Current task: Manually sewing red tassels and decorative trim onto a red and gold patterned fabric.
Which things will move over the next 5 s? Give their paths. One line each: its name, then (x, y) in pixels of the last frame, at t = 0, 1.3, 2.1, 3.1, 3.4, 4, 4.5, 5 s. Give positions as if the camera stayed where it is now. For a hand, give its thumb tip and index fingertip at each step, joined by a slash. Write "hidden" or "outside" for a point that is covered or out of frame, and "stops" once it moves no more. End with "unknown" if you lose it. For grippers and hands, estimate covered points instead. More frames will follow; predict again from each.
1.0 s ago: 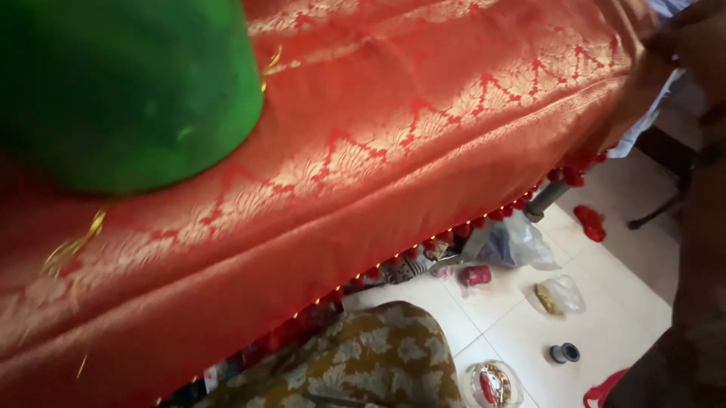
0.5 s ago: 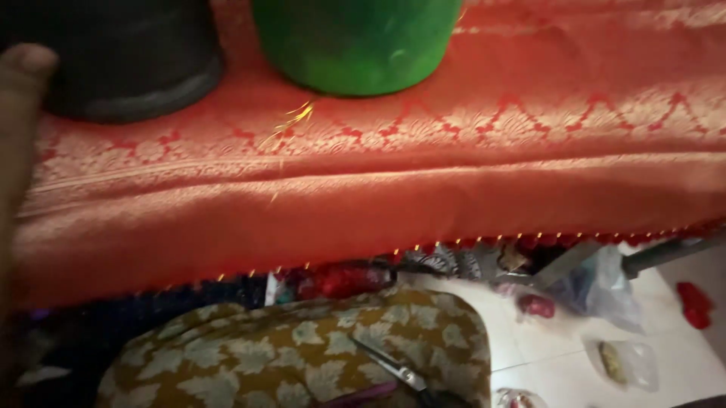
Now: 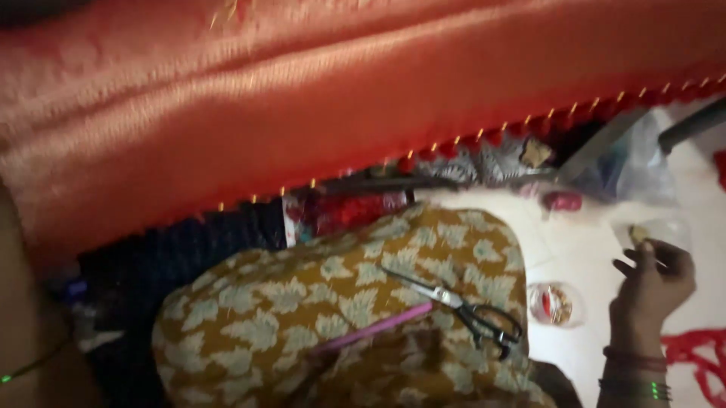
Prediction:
black-handled scissors: (451, 301) (413, 368) (489, 300) (448, 288) (451, 290) (473, 297) stops
pink comb: (374, 328) (374, 328) (374, 328) (374, 328) (374, 328) (406, 176) (394, 192) (378, 360)
right hand: (646, 244)/(651, 243) (432, 369)/(424, 345) (493, 322)/(486, 300) (461, 301)/(452, 280) (456, 308)/(455, 281) (434, 242)/(423, 223) (415, 238)/(409, 227) (412, 339)/(396, 309)

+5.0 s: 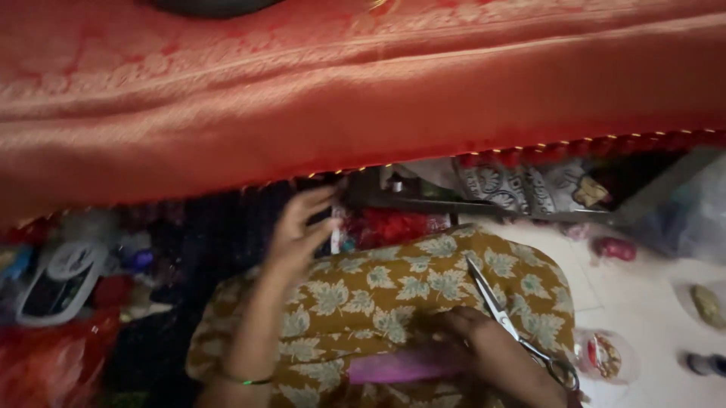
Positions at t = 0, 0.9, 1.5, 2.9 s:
pink comb: (403, 366) (434, 349) stops
left hand: (331, 223)/(322, 200) (460, 164)/(461, 152) (461, 145)/(477, 144) (485, 166)/(490, 172)
right hand: (441, 346)/(428, 315) (490, 346)/(480, 315) (502, 373)/(495, 342) (559, 405)/(547, 376)

